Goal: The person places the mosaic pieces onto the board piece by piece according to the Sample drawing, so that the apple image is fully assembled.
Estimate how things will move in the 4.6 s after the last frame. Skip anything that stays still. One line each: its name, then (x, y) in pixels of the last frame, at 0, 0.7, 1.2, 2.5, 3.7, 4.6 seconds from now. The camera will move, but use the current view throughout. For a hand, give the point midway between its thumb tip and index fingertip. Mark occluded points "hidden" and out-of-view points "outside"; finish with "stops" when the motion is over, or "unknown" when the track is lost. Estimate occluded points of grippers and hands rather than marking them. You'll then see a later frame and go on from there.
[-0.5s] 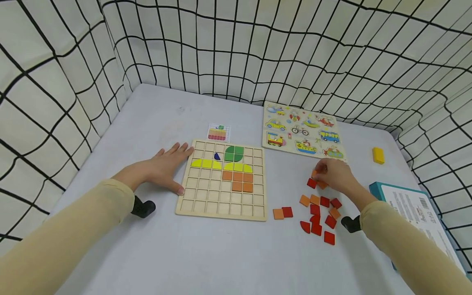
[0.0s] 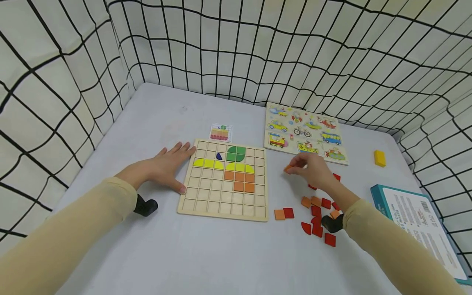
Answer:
orange square tile: (287, 170) (227, 183) stops
orange square tile: (324, 173) (324, 173) (324, 173) hidden (322, 172) (279, 164)
right hand: (279, 170) (218, 182) (217, 184) (305, 167) (310, 173) (271, 164)

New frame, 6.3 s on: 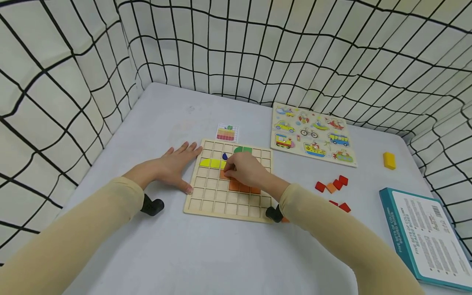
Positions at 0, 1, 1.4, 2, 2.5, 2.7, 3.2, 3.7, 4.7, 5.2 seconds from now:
orange square tile: (285, 220) (285, 220) (286, 217) (285, 215) (247, 185) (231, 180) (222, 183) stops
right hand: (216, 174) (279, 202) (275, 216) (277, 213) (239, 184) (224, 180) (214, 182) (215, 182) (269, 173) (316, 185)

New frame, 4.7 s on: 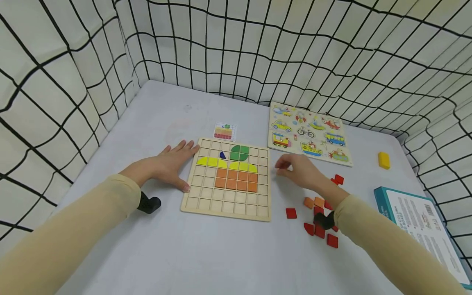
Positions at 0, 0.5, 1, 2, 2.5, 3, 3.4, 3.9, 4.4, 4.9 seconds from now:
orange square tile: (328, 186) (328, 185) (328, 185) (264, 166) (217, 168) (210, 170) stops
right hand: (266, 171) (313, 184) (314, 188) (257, 166) (211, 167) (201, 168) (201, 170) (205, 169) (261, 176) (295, 200)

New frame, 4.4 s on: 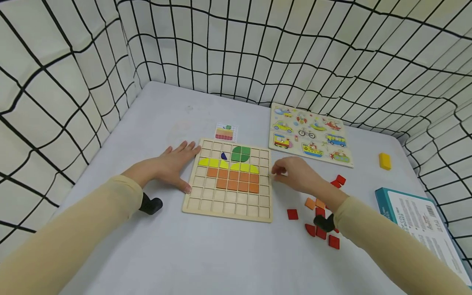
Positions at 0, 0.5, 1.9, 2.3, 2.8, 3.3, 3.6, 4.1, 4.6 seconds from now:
orange square tile: (310, 203) (309, 204) (245, 177) (213, 179) (209, 182) stops
right hand: (263, 177) (296, 201) (240, 176) (207, 175) (202, 180) (203, 185) (204, 184) (248, 172) (307, 183)

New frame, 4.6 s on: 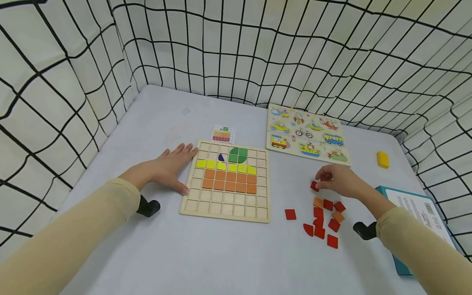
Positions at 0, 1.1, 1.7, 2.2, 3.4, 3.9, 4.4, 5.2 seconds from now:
orange square tile: (319, 202) (316, 202) (262, 177) (211, 168) (198, 173) stops
right hand: (304, 183) (306, 203) (256, 177) (205, 167) (190, 171) (192, 170) (241, 173) (321, 210)

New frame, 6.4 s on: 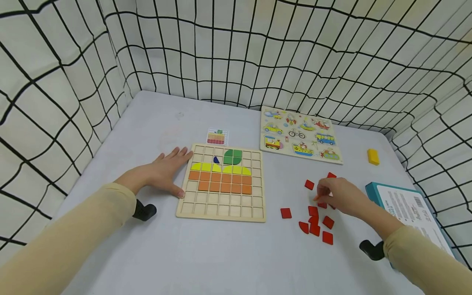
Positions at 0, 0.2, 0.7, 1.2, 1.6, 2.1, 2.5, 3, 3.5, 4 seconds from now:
orange square tile: (318, 198) (291, 189) (231, 177) (194, 183) stops
right hand: (306, 200) (283, 190) (222, 176) (186, 180) (183, 182) (183, 184) (181, 190) (216, 179) (278, 189) (275, 212)

